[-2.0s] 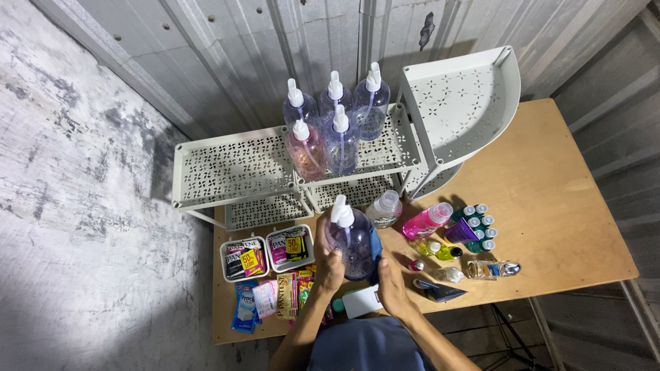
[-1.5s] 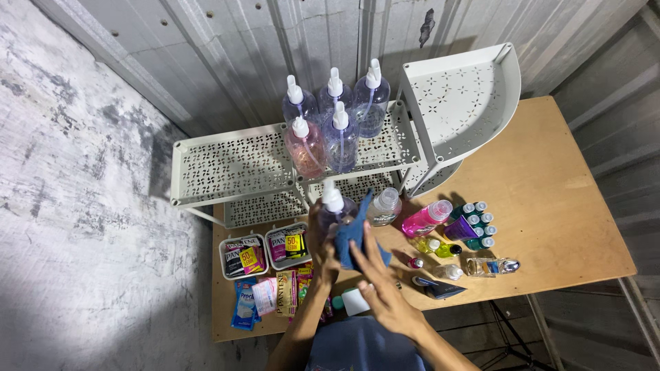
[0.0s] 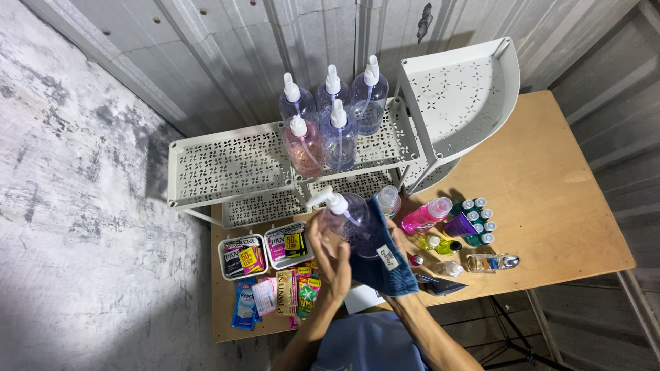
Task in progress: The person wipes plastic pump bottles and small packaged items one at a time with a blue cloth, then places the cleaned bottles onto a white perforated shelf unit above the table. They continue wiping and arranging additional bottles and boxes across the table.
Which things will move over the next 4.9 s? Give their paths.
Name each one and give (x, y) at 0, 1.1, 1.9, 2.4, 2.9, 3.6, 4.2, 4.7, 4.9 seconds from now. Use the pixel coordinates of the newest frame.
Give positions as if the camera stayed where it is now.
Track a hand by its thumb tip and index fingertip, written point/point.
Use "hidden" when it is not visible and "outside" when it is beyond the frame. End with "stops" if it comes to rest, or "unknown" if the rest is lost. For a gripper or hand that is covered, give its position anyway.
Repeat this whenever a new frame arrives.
clear purple pump bottle: (351, 224) (349, 225) (362, 245) (350, 245) (352, 246) (360, 254) (392, 194) (382, 129) (377, 128)
blue cloth: (386, 263) (364, 256) (382, 264) (371, 282) (366, 280) (386, 273) (403, 238) (389, 181) (383, 181)
left hand: (344, 240)/(318, 211) (344, 245)/(339, 206) (355, 264)/(352, 214) (341, 266)/(339, 217) (330, 257)/(354, 213) (345, 261)/(359, 200) (316, 219)/(325, 190) (331, 237)/(341, 215) (333, 237)/(340, 218)
right hand: (388, 233)/(377, 219) (366, 245)/(380, 209) (388, 257)/(385, 223) (374, 266)/(368, 236) (368, 266)/(373, 238) (369, 286)/(383, 234) (383, 215)/(406, 176) (366, 139)/(399, 98) (360, 142)/(392, 103)

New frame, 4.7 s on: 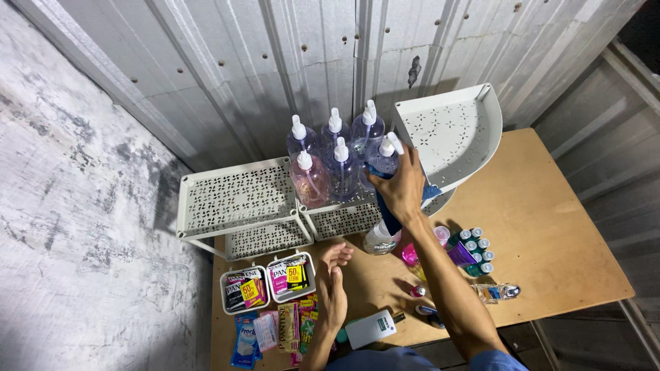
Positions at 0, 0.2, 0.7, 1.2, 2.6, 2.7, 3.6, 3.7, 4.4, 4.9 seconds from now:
blue cloth: (389, 211) (383, 212) (381, 213) (384, 272) (393, 298) (397, 299) (419, 303) (409, 307) (394, 295) (383, 303)
left hand: (334, 267)/(343, 245) (335, 267)/(342, 249) (339, 264)/(344, 250) (381, 280)/(373, 259) (378, 280)/(383, 269) (385, 278)/(385, 262) (413, 302)/(413, 280) (403, 288)/(402, 279) (317, 310)/(314, 294) (323, 323)/(320, 305)
right hand: (366, 172)/(395, 136) (360, 175)/(389, 140) (367, 181)/(391, 140) (379, 250)/(377, 238) (407, 292)/(407, 270) (409, 288)/(402, 276) (418, 291)/(417, 282) (409, 292)/(405, 286) (407, 289)/(400, 283) (395, 295)/(390, 291)

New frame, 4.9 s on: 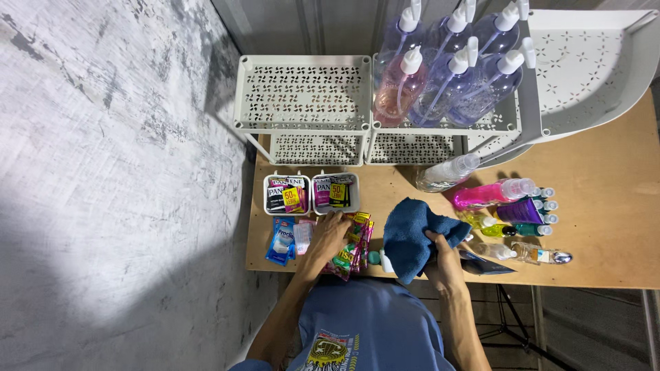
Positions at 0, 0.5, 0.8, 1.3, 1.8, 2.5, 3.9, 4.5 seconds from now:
blue cloth: (416, 237) (410, 228) (385, 231) (410, 215) (390, 191) (395, 212) (413, 194) (413, 209)
pink and green detergent sachet: (345, 256) (361, 218) (361, 219) (353, 187) (405, 167) (408, 162) (421, 191) (398, 212)
left hand: (348, 241)/(349, 225) (359, 212)/(357, 206) (364, 201)/(367, 187) (342, 188)/(356, 181) (350, 199)/(379, 183) (381, 195)/(391, 168) (421, 240)/(413, 192) (388, 204)/(376, 181)
right hand: (431, 233)/(424, 228) (422, 227)/(410, 232) (370, 225)/(372, 215) (414, 220)/(405, 224) (367, 225)/(383, 185) (395, 239)/(405, 207) (417, 214)/(398, 207) (402, 205)/(394, 206)

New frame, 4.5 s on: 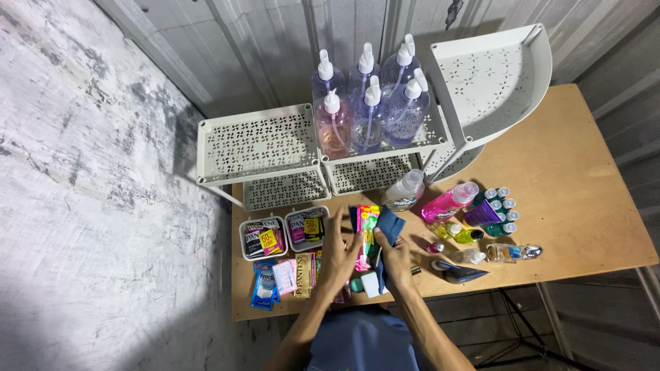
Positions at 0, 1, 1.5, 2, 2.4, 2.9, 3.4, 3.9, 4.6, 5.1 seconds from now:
blue cloth: (388, 231) (435, 276) (433, 273) (433, 264) (425, 258) (419, 257) (385, 251) (379, 231) (348, 222) (365, 225)
pink and green detergent sachet: (366, 235) (366, 221) stops
pink and green detergent sachet: hidden (328, 284) (328, 284) (328, 284) (328, 284) (331, 270) (350, 262) (342, 233) (333, 233) (341, 227)
left hand: (361, 230)/(346, 210) (364, 211)/(357, 195) (378, 241)/(372, 204) (336, 267)/(334, 242) (333, 271)/(331, 244) (338, 259)/(338, 255) (354, 244)/(357, 241) (337, 230)/(352, 227) (320, 237)/(349, 225) (333, 229)/(345, 212)
right hand: (377, 229)/(370, 231) (457, 271)/(442, 262) (446, 270)/(437, 250) (462, 258)/(435, 238) (460, 243)/(442, 234) (452, 240)/(434, 231) (392, 255)/(384, 249) (370, 234)/(365, 236) (329, 261)/(333, 222) (377, 242)/(372, 217)

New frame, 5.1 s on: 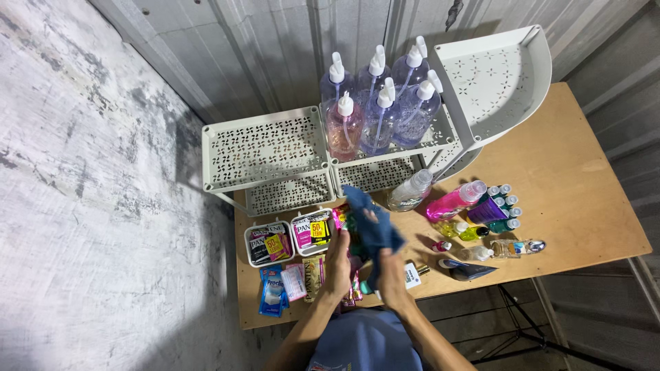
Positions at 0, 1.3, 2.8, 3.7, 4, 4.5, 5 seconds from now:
blue cloth: (373, 227) (384, 220) (462, 288) (424, 255) (417, 260) (411, 260) (388, 244)
pink and green detergent sachet: (349, 229) (366, 220) (390, 221) (371, 219) stops
pink and green detergent sachet: hidden (331, 284) (331, 284) (331, 284) (331, 284) (337, 277) (354, 255)
left hand: (341, 232)/(351, 214) (356, 239)/(357, 207) (374, 201)/(378, 196) (340, 257)/(341, 242) (332, 286)/(333, 252) (338, 266)/(339, 258) (356, 252)/(357, 246)
right hand: (388, 243)/(379, 218) (368, 256)/(364, 238) (486, 292)/(475, 277) (433, 251)/(430, 251) (425, 252)/(424, 258) (420, 252)/(417, 256) (391, 256)/(392, 272)

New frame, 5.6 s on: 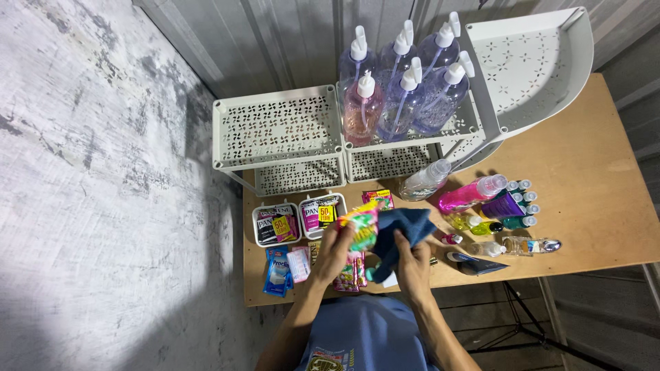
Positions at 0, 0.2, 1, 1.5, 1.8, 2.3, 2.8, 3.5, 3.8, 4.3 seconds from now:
blue cloth: (401, 234) (406, 225) (372, 216) (399, 227) (384, 247) (361, 253) (362, 246) (424, 263) (457, 282) (421, 271)
pink and green detergent sachet: (361, 227) (345, 213) (356, 213) (363, 213) (361, 226) (356, 207) (356, 218) (383, 231) (386, 219) (385, 214)
left hand: (354, 223)/(368, 223) (336, 212)/(354, 194) (344, 214)/(364, 201) (330, 203)/(363, 180) (337, 200)/(358, 185) (349, 232)/(349, 182) (340, 246)/(341, 197) (374, 216)/(370, 208) (391, 205)/(390, 193) (378, 195)/(375, 178)
right hand: (397, 232)/(389, 241) (398, 248)/(398, 239) (355, 254)/(361, 214) (419, 234)/(404, 232) (369, 248)/(371, 234) (366, 278)/(365, 243) (363, 267)/(359, 238) (426, 244)/(420, 250) (481, 264)/(465, 259) (446, 257)/(435, 255)

